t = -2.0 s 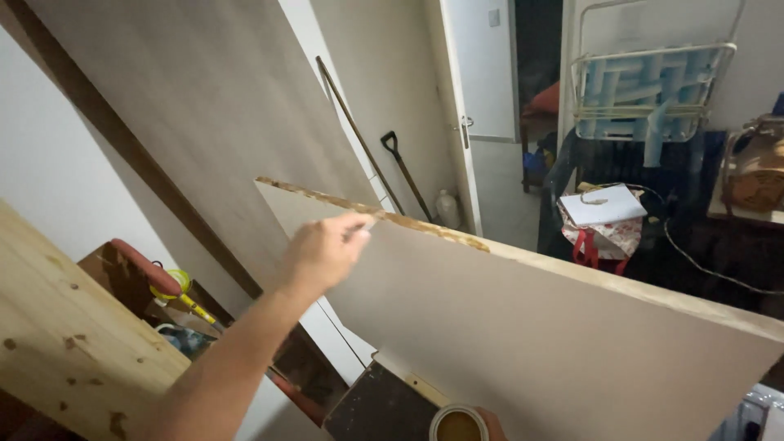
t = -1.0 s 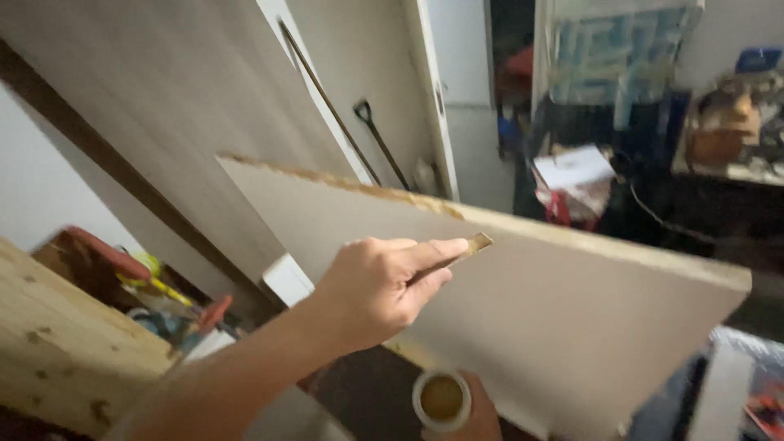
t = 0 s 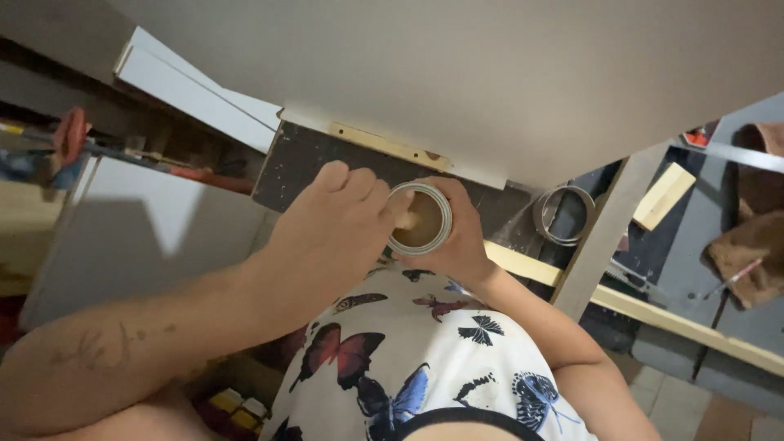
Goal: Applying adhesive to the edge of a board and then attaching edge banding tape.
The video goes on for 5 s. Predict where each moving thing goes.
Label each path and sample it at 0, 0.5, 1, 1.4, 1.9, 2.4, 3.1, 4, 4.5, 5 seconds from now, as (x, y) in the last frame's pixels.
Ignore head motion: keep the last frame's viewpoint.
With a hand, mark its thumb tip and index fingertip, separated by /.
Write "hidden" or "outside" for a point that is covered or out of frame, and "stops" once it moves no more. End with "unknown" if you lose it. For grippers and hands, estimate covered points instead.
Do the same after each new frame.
open tin of adhesive: (415, 219) (384, 235) (361, 248) (352, 248) (402, 249) (445, 241) (485, 200) (477, 189) (479, 187) (491, 192)
flat glue spreader strip: (397, 219) (363, 228) (331, 236) (328, 231) (371, 234) (446, 207) outside outside outside outside
left hand: (375, 225)/(402, 187) (346, 233)/(350, 230) (313, 230)/(341, 225) (312, 228)/(331, 231) (352, 229)/(368, 232) (420, 229)/(431, 216) outside outside outside outside
right hand: (394, 251)/(422, 184) (351, 265)/(394, 202) (329, 275)/(377, 219) (321, 275)/(366, 221) (375, 280)/(414, 217) (426, 277)/(461, 204) (461, 231)/(488, 163) (452, 208)/(475, 157) (462, 187)/(481, 156) (479, 184)/(485, 161)

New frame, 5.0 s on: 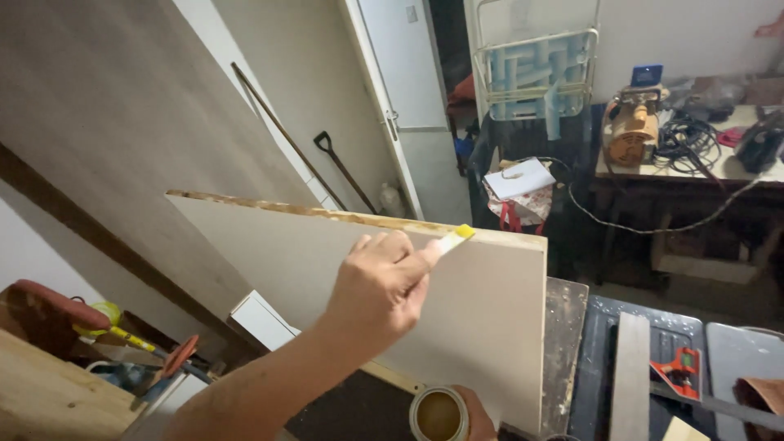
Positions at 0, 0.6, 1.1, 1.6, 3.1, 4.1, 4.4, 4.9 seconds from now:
flat glue spreader strip: (443, 246) (410, 244) (417, 243) (462, 251) (505, 260) (398, 244) (395, 240) (360, 242)
left hand: (415, 269)/(437, 242) (393, 262)/(413, 240) (399, 261)/(419, 236) (454, 281)/(468, 235) (486, 283)/(511, 251) (398, 261)/(420, 245) (388, 260)/(409, 241) (356, 254)/(383, 219)
right hand: (424, 406)/(435, 389) (419, 421)/(439, 393) (417, 416)/(437, 393) (420, 414)/(436, 397) (425, 413)/(437, 394) (423, 414)/(441, 388) (415, 412)/(432, 390) (412, 411)/(435, 389)

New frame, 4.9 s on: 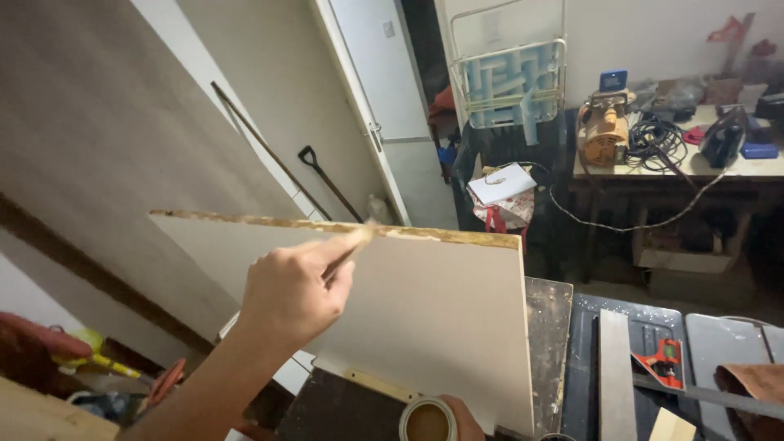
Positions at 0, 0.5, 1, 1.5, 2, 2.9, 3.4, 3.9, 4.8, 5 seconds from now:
open tin of adhesive: (428, 424) (425, 426) (430, 425) (431, 424) (435, 419) (433, 433) (435, 433) (437, 434) (440, 435) outside
flat glue spreader strip: (347, 251) (380, 252) (339, 249) (372, 246) (409, 242) (303, 255) (401, 260) (421, 262) (398, 333) (410, 432)
left hand: (343, 263)/(369, 227) (337, 272)/(388, 232) (320, 265)/(343, 238) (344, 269)/(374, 231) (368, 260)/(415, 222) (307, 269)/(301, 230) (398, 273)/(379, 235) (410, 268)/(405, 234) (389, 347)/(393, 335) (392, 432)/outside
right hand: (406, 418)/(428, 395) (405, 433)/(426, 394) (408, 438)/(435, 395) (409, 436)/(433, 393) (406, 424)/(430, 388) outside/(436, 396) unknown

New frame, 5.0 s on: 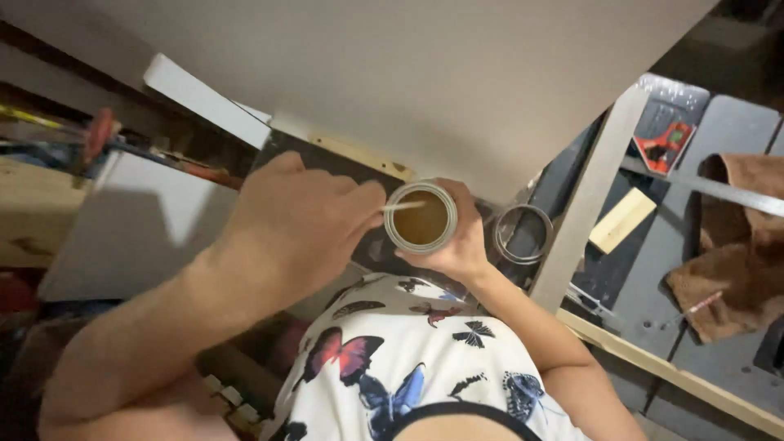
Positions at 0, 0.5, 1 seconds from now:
flat glue spreader strip: (393, 208) (399, 220) (372, 216)
left hand: (372, 208)/(353, 222) (362, 230)/(375, 235) (369, 227)/(378, 202)
right hand: (398, 250)/(435, 185) (390, 253)/(420, 185) (387, 248)/(416, 185)

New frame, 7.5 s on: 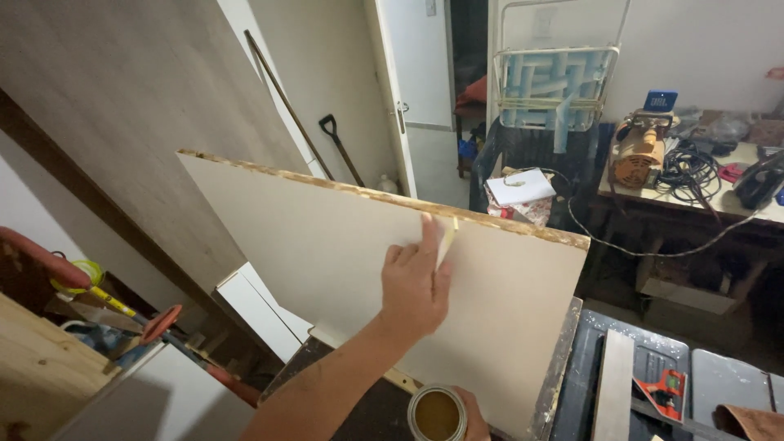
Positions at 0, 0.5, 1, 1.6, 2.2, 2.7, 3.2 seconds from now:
open tin of adhesive: hidden hidden (439, 422) outside outside outside outside
flat glue spreader strip: (445, 244) (425, 239) (372, 242) (379, 423) (348, 433) (326, 426) (328, 406)
left hand: (447, 263)/(430, 218) (423, 260)/(419, 211) (362, 256)/(365, 229) (371, 404)/(374, 406) (318, 411)/(350, 422) (313, 434)/(331, 415) (321, 418)/(339, 397)

